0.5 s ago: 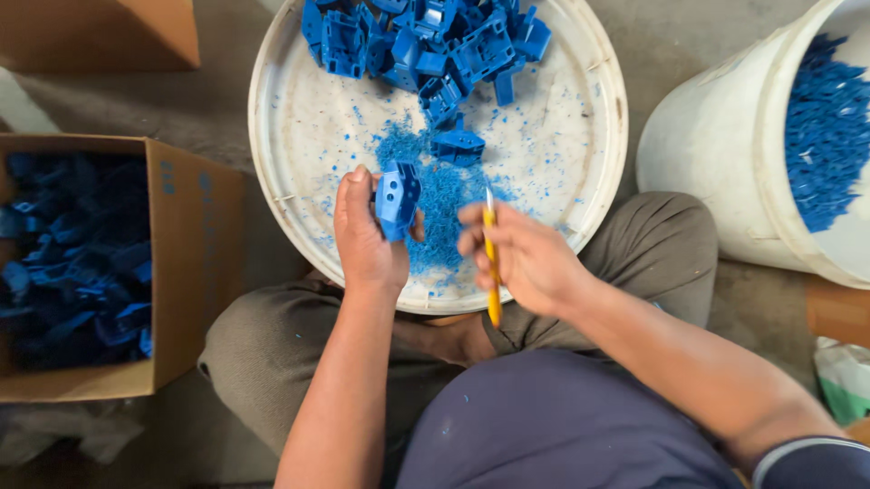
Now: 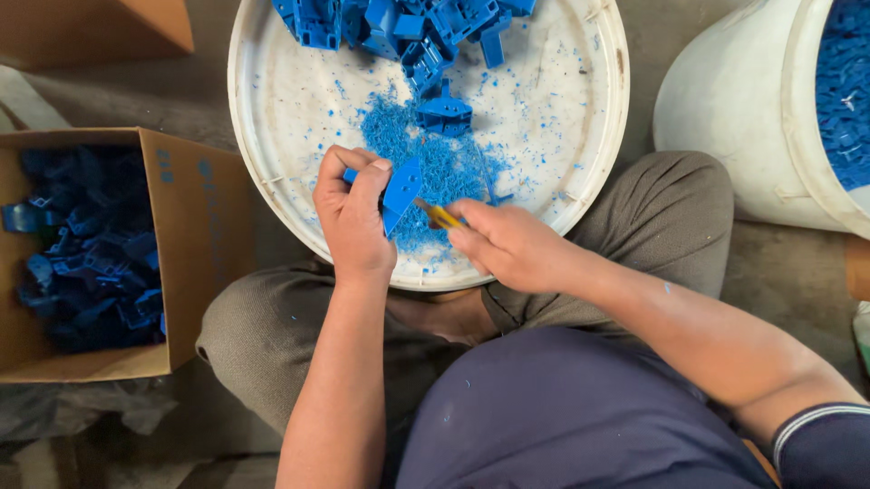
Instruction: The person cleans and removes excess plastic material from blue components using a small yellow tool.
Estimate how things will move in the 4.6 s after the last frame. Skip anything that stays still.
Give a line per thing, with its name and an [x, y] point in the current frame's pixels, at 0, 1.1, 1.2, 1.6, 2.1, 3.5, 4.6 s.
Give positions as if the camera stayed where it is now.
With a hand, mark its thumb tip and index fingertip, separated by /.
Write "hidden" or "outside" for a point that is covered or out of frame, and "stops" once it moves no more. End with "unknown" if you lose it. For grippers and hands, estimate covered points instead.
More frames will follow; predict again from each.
blue plastic housing: [396, 193] [392, 197] [393, 195] [395, 196] [395, 197] [402, 199] [415, 194]
yellow utility knife: [451, 221] [439, 223] [443, 209] [438, 219] [441, 229] [438, 224] [455, 187]
left hand: [380, 167]/[370, 181] [373, 167]/[364, 187] [374, 167]/[364, 188] [376, 167]/[366, 188] [376, 168]/[367, 188] [388, 172]/[381, 182] [388, 174]/[395, 159]
right hand: [456, 238]/[452, 234] [444, 245]/[436, 224] [447, 232]/[442, 214] [437, 238]/[431, 208] [444, 245]/[439, 218] [447, 238]/[460, 237] [444, 212]/[458, 219]

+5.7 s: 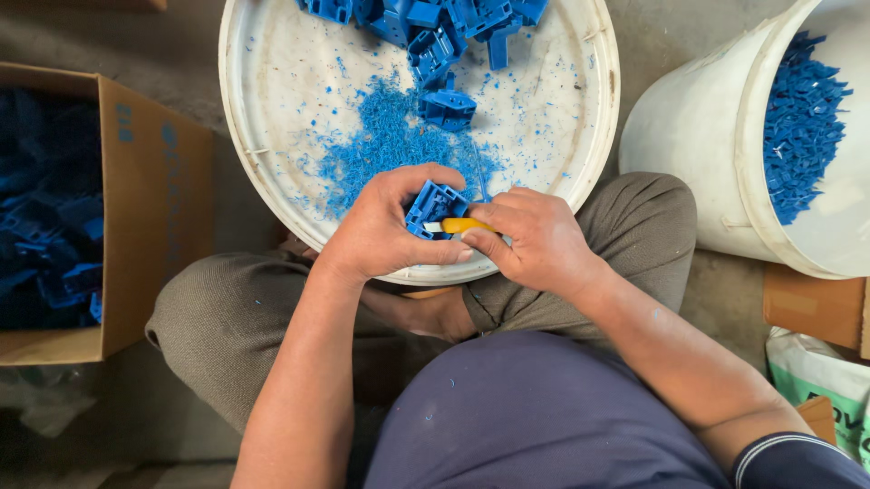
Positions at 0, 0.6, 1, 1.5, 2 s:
yellow utility knife: [469, 227] [468, 224] [473, 211] [483, 209] [479, 222]
left hand: [467, 256]/[460, 194] [479, 238]/[454, 194] [489, 226]/[456, 185] [486, 231]/[442, 174] [484, 250]/[455, 193]
right hand: [468, 239]/[473, 219] [479, 236]/[473, 213] [487, 226]/[474, 203] [484, 222]/[476, 205] [477, 234]/[476, 214]

